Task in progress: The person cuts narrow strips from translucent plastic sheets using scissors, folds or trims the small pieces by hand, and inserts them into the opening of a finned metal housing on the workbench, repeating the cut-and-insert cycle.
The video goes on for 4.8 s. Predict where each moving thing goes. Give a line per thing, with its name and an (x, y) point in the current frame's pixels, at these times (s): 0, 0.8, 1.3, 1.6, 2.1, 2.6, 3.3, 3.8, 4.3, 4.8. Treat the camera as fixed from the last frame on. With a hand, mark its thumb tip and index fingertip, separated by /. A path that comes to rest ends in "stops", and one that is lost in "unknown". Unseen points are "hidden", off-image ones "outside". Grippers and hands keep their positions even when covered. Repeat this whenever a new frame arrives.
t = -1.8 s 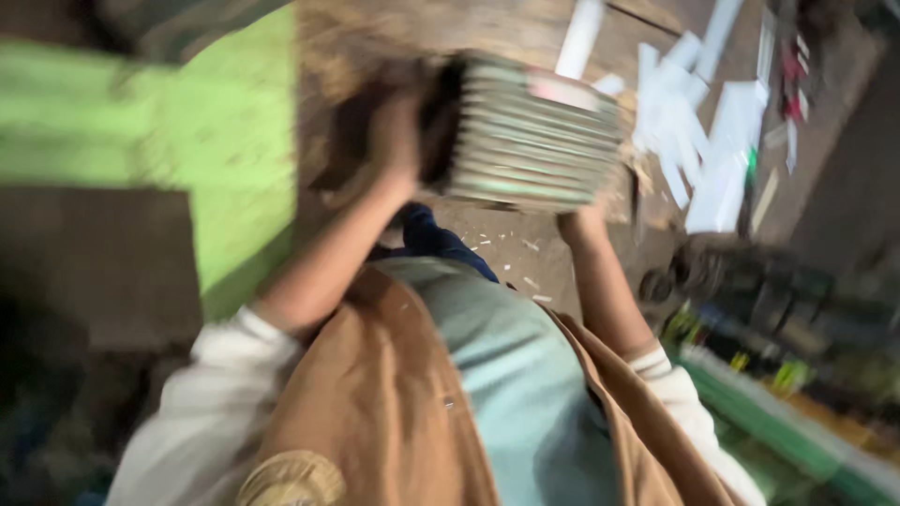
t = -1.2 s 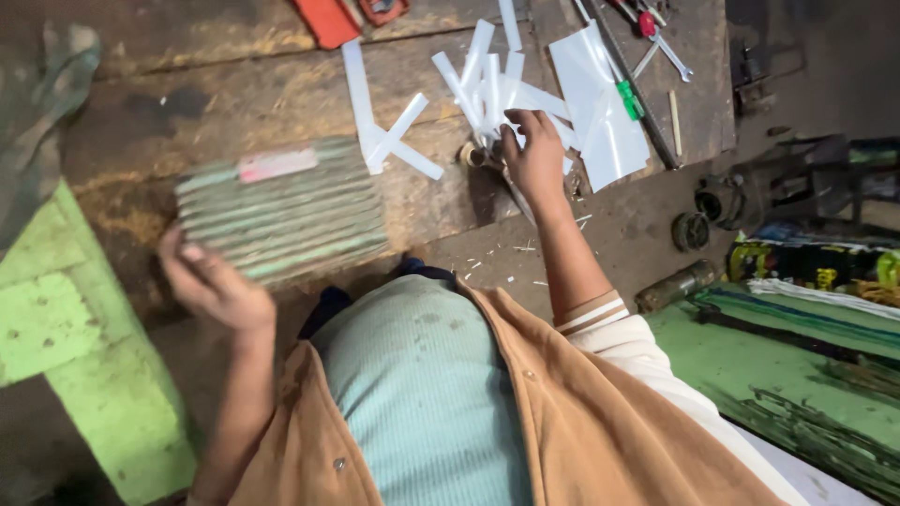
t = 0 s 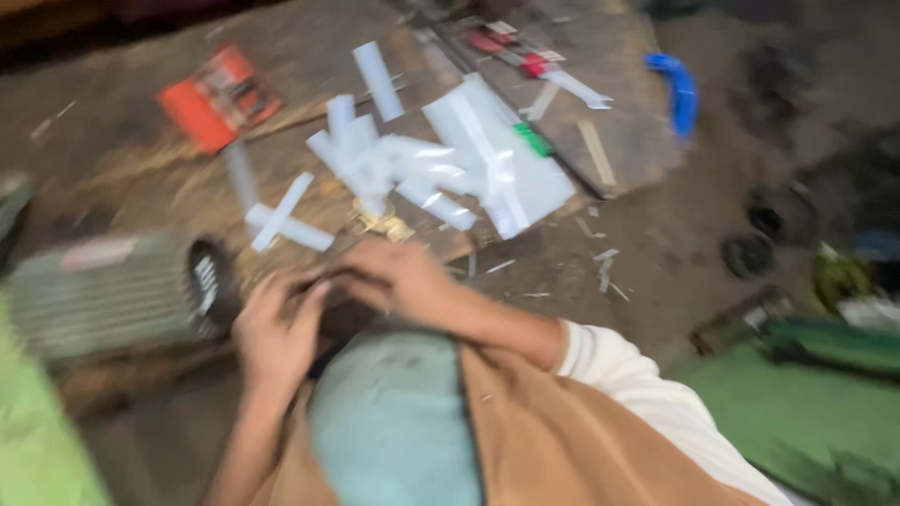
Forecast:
translucent plastic strip: hidden (361, 295) (382, 297) (383, 289) (368, 273) (378, 285) (341, 356) (365, 319) (326, 258) (329, 249)
left hand: (322, 287)/(313, 271) (351, 280)/(344, 268) (372, 266)/(360, 258) (372, 265)/(364, 257) (372, 288)/(342, 257) (369, 291)/(361, 274) (347, 317)/(349, 301) (353, 314)/(352, 302) (374, 277)/(372, 269) (370, 274)/(368, 236)
right hand: (342, 286)/(331, 267) (372, 266)/(374, 256) (391, 257)/(387, 248) (397, 254)/(395, 247) (377, 256)/(374, 246) (389, 281)/(390, 270) (357, 318)/(357, 310) (371, 316)/(375, 311) (390, 221)/(391, 194) (374, 240)/(379, 222)

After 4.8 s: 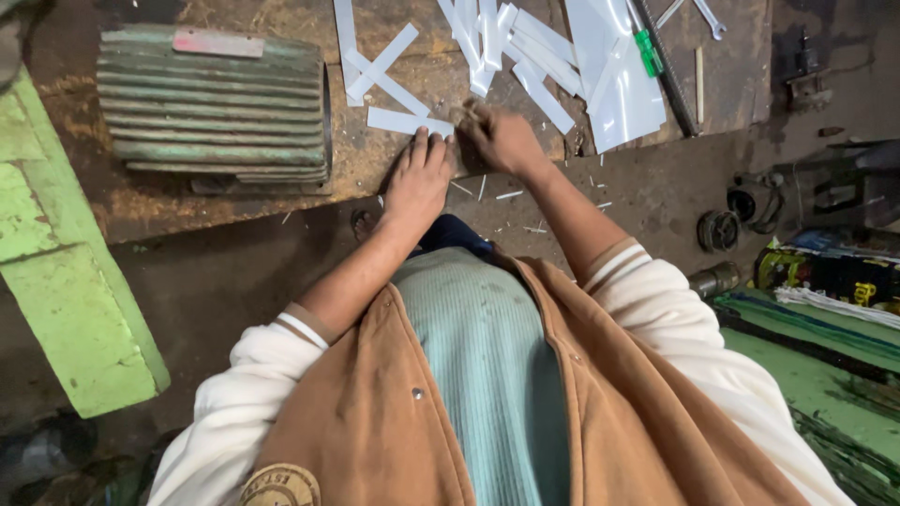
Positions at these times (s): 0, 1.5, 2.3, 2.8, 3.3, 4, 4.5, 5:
finned metal motor housing: (214, 110) (214, 110) (214, 110) (214, 110) (214, 110) (232, 122) (254, 110) outside
brass-handled scissors: (475, 121) (491, 119) (470, 148) (485, 117) (496, 102) stops
translucent plastic strip: (409, 124) (387, 120) (404, 130) (397, 129) (429, 126) (375, 194) (379, 146) hidden
left hand: (447, 161)/(455, 119) (456, 127)/(455, 121) (439, 179)/(447, 146) (449, 169)/(455, 153) (416, 129)/(413, 109) (168, 165)/(131, 151) (223, 166)/(182, 150) outside
right hand: (455, 125)/(461, 107) (483, 114)/(494, 98) (451, 143)/(459, 131) (469, 109)/(483, 87) (434, 146)/(435, 108) (378, 212)/(359, 187) (375, 163)/(372, 131) outside

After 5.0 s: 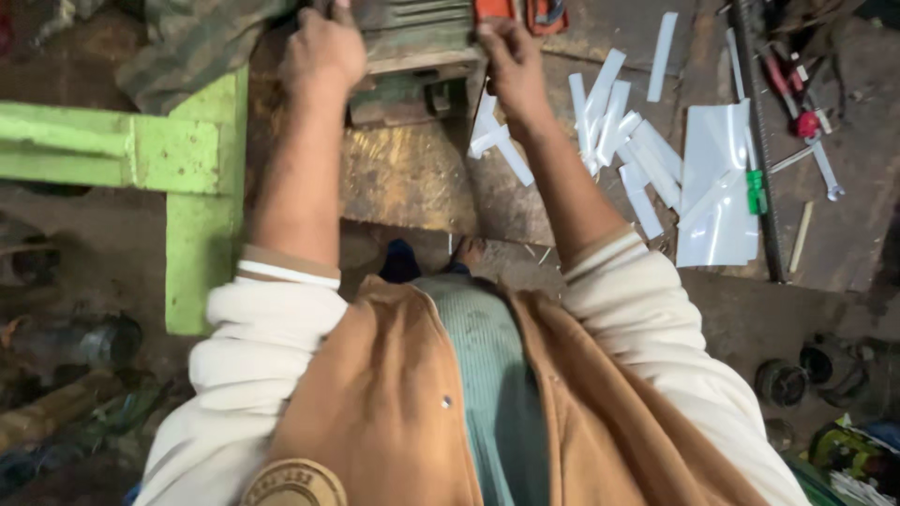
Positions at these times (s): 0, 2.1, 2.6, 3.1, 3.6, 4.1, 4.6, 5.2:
finned metal motor housing: (415, 49) hidden hidden hidden (374, 143) (374, 144) (359, 143) (352, 135)
right hand: (477, 15)/(471, 18) (444, 187)/(458, 162) (451, 186)/(459, 179) (434, 184)/(450, 173) (433, 183)/(438, 170) (437, 202)/(434, 175) (440, 209)/(432, 184) (593, 169)/(605, 130)

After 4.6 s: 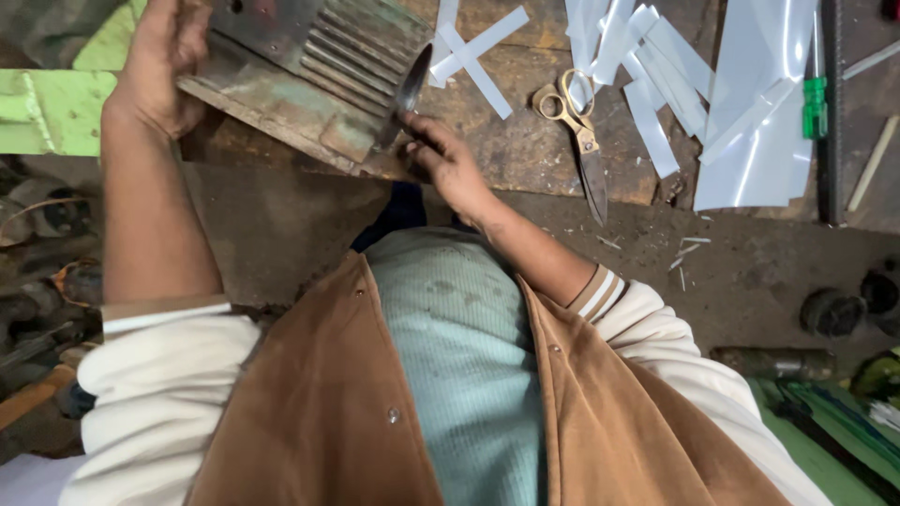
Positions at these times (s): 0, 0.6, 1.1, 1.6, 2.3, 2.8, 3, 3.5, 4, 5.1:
brass-handled scissors: (584, 138) (584, 138) (584, 138) (584, 138) (584, 138) (584, 138) (584, 138) (584, 138) (584, 138) (574, 111)
translucent plastic strip: hidden hidden (613, 57) (481, 215) (518, 221) (513, 230) (505, 222) (505, 220) (520, 227) (480, 99)
left hand: (169, 2)/outside (144, 10)/outside (288, 174)/(287, 161) (471, 207)/(478, 194) (510, 221)/(507, 208) (504, 233)/(501, 213) (503, 237)/(500, 201) (503, 219)/(510, 205) (528, 213)/(533, 203) (550, 127)/(555, 111)
right hand: (415, 149)/(404, 120) (602, 86)/(618, 33) (635, 83)/(628, 63) (498, 240)/(498, 223) (537, 225)/(539, 216) (522, 231)/(530, 230) (528, 230)/(537, 214) (522, 231)/(531, 222) (545, 214)/(553, 213) (564, 104)/(599, 67)

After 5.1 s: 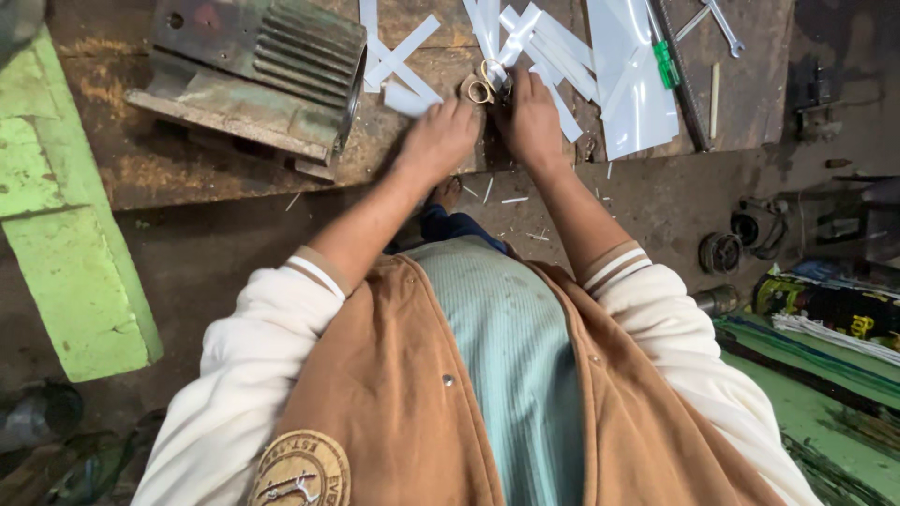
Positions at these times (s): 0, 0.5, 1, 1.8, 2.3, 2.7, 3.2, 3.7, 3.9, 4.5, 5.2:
brass-handled scissors: (495, 96) (492, 118) (492, 134) (503, 164) (532, 116) (500, 137) (507, 122) (531, 106) stops
translucent plastic strip: (411, 101) (429, 116) (427, 119) (467, 194) (450, 155) (438, 127) (441, 124) (427, 144) (421, 153) (336, 125) (349, 136)
left hand: (478, 114)/(478, 100) (470, 153)/(475, 124) (466, 160)/(471, 136) (471, 165)/(460, 151) (487, 112)/(488, 109) (473, 167)/(483, 131) (481, 154)/(489, 136) (453, 121)/(457, 104) (407, 149)/(405, 136) (319, 227)/(308, 217) (293, 227)/(283, 218)
right hand: (484, 93)/(506, 55) (476, 121)/(487, 105) (481, 126)/(481, 110) (474, 159)/(479, 151) (513, 110)/(528, 90) (490, 131)/(496, 119) (492, 120)/(497, 99) (473, 149)/(481, 103) (428, 168)/(426, 135) (332, 128)/(327, 113) (357, 152)/(354, 134)

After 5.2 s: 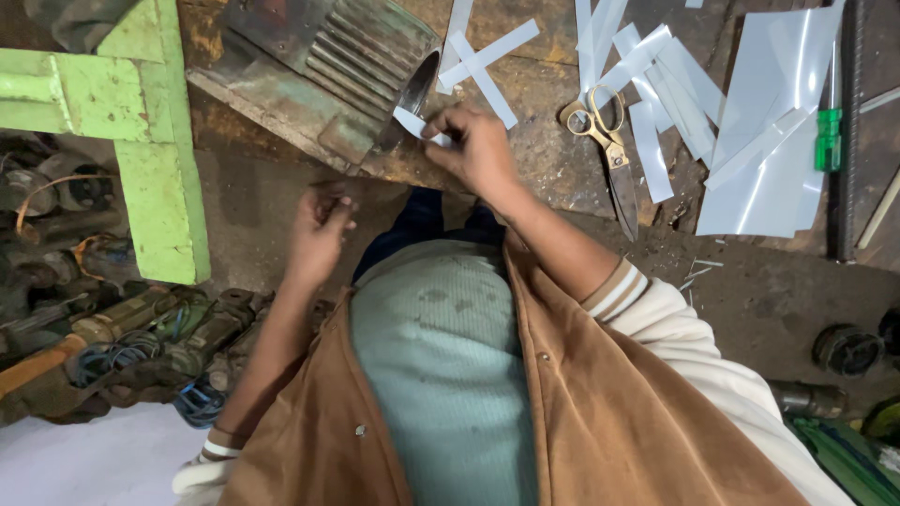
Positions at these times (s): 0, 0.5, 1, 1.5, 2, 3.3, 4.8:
finned metal motor housing: (321, 82) (319, 70) (318, 64) (318, 72) (317, 70) (309, 64) (330, 78)
translucent plastic strip: (419, 126) (405, 115) hidden hidden hidden hidden hidden
translucent plastic strip: (484, 82) (484, 82) (484, 82) (484, 82) (484, 82) (484, 82) (473, 157)
left hand: (348, 196)/(344, 184) (203, 90)/(212, 83) (178, 12)/(247, 3) (179, 17)/(240, 1) (183, 32)/(247, 7) (193, 37)/(254, 33) (487, 197)/(494, 176)
right hand: (423, 144)/(424, 125) (418, 131)/(425, 123) (404, 136)/(408, 122) (414, 160)/(390, 124) (403, 120)/(405, 112) (400, 146)/(383, 104) (519, 203)/(511, 185)

